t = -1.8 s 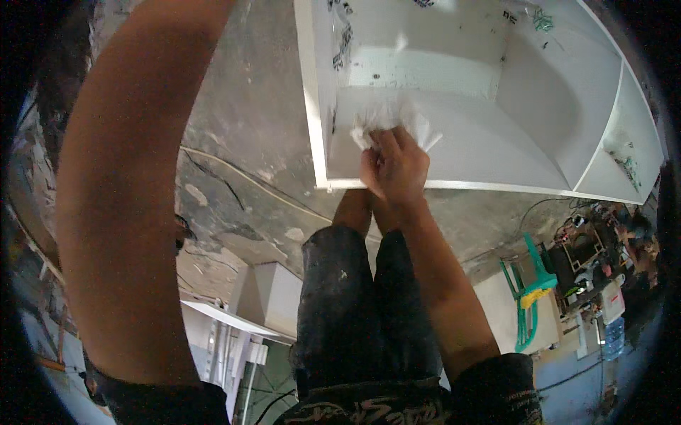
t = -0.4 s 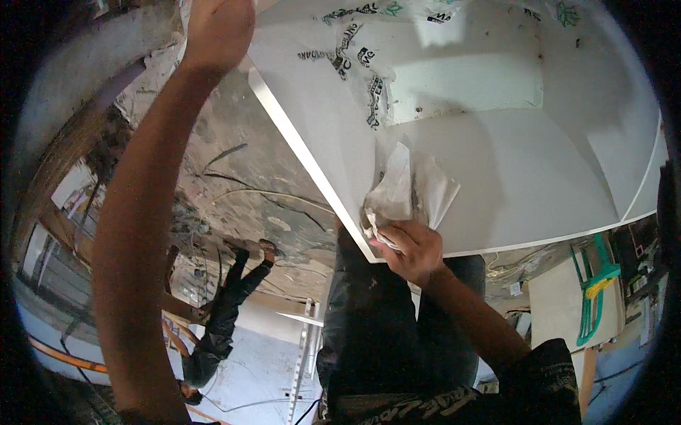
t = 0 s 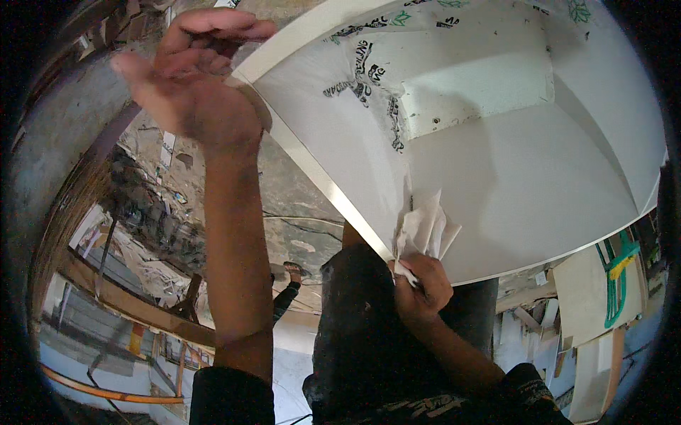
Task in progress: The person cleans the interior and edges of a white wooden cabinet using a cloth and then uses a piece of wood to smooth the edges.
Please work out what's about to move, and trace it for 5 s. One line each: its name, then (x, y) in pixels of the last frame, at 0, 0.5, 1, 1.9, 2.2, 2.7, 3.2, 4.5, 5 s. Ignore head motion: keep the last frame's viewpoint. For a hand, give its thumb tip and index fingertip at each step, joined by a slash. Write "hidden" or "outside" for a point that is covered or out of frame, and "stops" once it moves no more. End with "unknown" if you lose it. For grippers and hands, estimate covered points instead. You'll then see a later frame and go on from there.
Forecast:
white cloth: (424, 234) (359, 133) (398, 202) (428, 244) (429, 248) (388, 111) (418, 222) (398, 184) (342, 100)
left hand: (109, 80)/(225, 21) (128, 46)/(233, 18) (165, 18)/(226, 18) outside/(240, 6) outside/(213, 4) outside/(214, 1) outside outside/(264, 13) outside/(249, 7)
right hand: (400, 273)/(405, 259) (339, 194)/(336, 164) (373, 244)/(369, 224) (404, 283)/(408, 275) (406, 284)/(412, 269) (332, 166)/(334, 141) (379, 230)/(381, 208) (380, 227)/(378, 209) (342, 167)/(338, 141)

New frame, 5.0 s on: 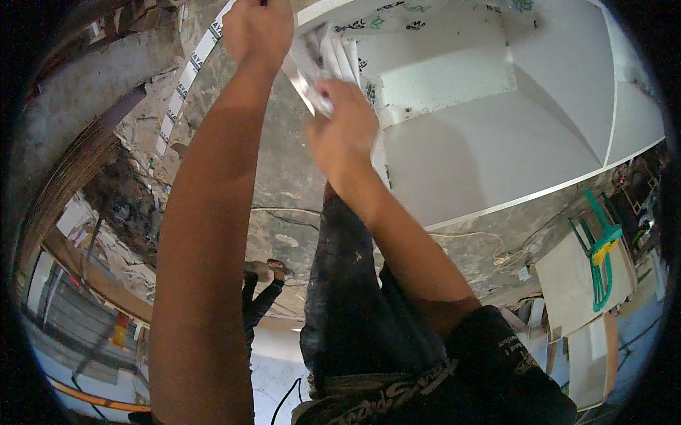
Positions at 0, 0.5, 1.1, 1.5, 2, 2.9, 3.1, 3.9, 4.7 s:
white cloth: (330, 66) (338, 99) (394, 177) (355, 115) (400, 193) (414, 209) (393, 201) (341, 79) (379, 280)
long white wooden cabinet: (490, 106) (490, 106) (490, 106) (490, 106) (490, 106) (490, 106) (490, 106) (490, 106) (622, 106)
left hand: outside/(270, 2) outside/(272, 2) outside/(262, 3) outside outside/(204, 5) unknown
right hand: (328, 116)/(326, 94) (328, 121)/(328, 97) (356, 172)/(359, 155) (337, 167)/(341, 145) (379, 234)/(385, 215) (387, 252)/(390, 239) (366, 236)/(369, 220) (310, 112)/(313, 95) (363, 287)/(388, 285)

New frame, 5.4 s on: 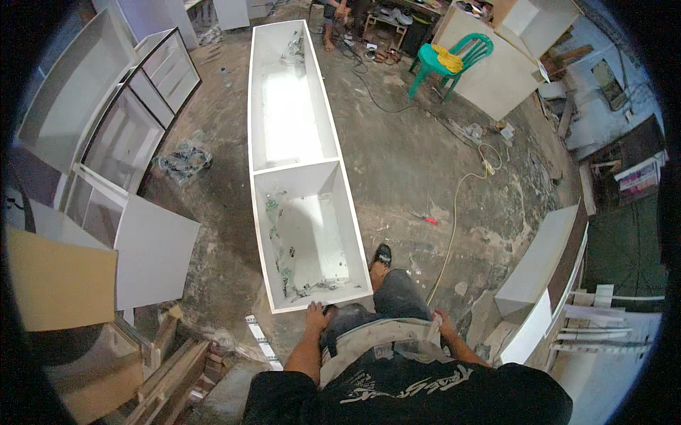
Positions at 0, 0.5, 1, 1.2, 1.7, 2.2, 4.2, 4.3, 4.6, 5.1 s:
white cloth: (436, 318) hidden hidden hidden hidden hidden (470, 225) (449, 229) (452, 206) (455, 163)
long white wooden cabinet: (299, 165) (320, 163) (315, 154) (298, 156) (305, 158) (312, 157) (277, 122) stops
left hand: (337, 310)/(325, 297) (322, 296)/(297, 305) (302, 288)/(286, 300) (283, 288)/(271, 301) (293, 290)/(278, 305) (300, 285)/(289, 295) (361, 224)/(359, 232) (352, 226)/(349, 233) (313, 213)/(316, 219) (303, 175)/(308, 183)
right hand: (437, 314)/(439, 310) (475, 271)/(476, 269) (467, 285)/(466, 284) (454, 285)/(453, 286) (456, 282)/(455, 279) (465, 283)/(465, 282) (465, 221)/(466, 223) (458, 220)/(459, 222) (436, 214)/(435, 213) (456, 165)/(457, 166)

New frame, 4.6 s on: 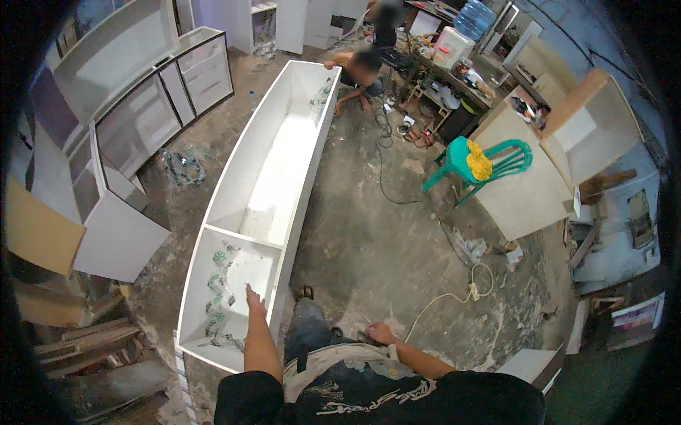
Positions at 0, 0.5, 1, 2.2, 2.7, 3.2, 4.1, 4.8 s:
white cloth: (394, 334) (413, 297) (426, 298) (423, 296) (413, 283) (405, 280) (398, 260) (366, 241)
left hand: (261, 284)/(266, 287) (268, 246)/(274, 252) (241, 240)/(246, 246) (246, 242)/(248, 247) (257, 243)/(254, 250) (263, 241)/(257, 252) (277, 258)/(269, 263) (243, 273)/(232, 278)
right hand: (376, 333)/(378, 331) (411, 301)/(415, 301) (425, 303)/(430, 303) (422, 303)/(427, 302) (412, 286)/(416, 283) (405, 284)/(413, 284) (399, 262)/(403, 262) (367, 234)/(372, 236)

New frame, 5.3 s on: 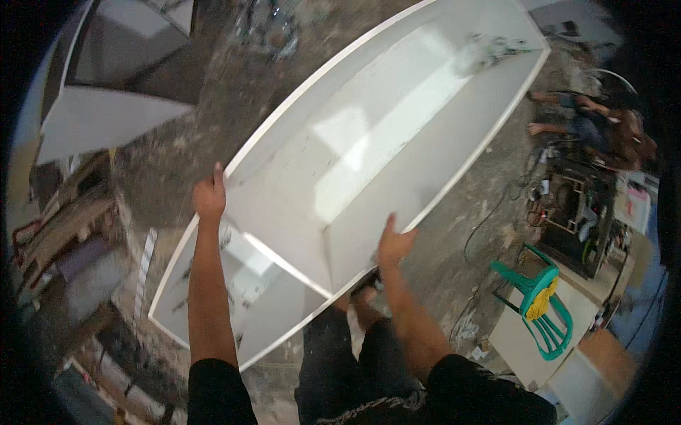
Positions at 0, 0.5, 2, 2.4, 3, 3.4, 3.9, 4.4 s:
white cloth: (399, 280) (389, 263) (428, 269) (450, 240) (474, 233) (466, 242) (466, 249) (473, 249)
long white wooden cabinet: (346, 186) (302, 169) (331, 248) (291, 259) (271, 239) (281, 224) (281, 223) (290, 220)
right hand: (393, 216)/(413, 225) (406, 220)/(424, 225) (432, 225)/(447, 224) (448, 205)/(453, 207) (469, 199)/(475, 202) (464, 208)/(466, 210) (463, 212)/(466, 212) (472, 212)/(475, 213)

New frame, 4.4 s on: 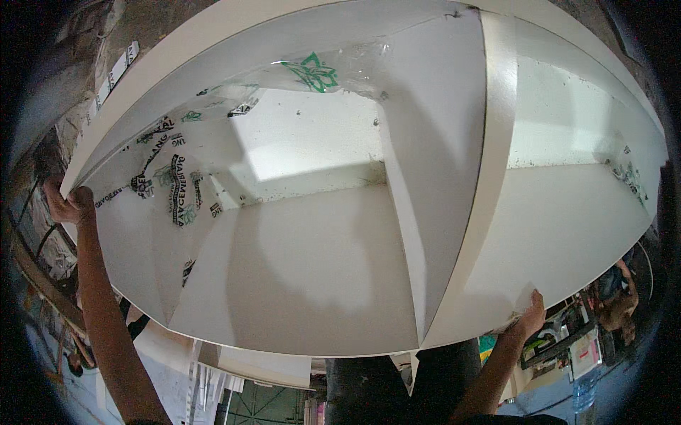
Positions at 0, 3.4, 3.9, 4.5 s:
white cloth: (511, 321) (507, 297) (507, 287) (546, 261)
long white wooden cabinet: (404, 181) (407, 225) (375, 213) (296, 185)
right hand: (538, 292)/(533, 290) (539, 272)/(532, 265) (534, 265)/(524, 263) (558, 250)/(558, 242)

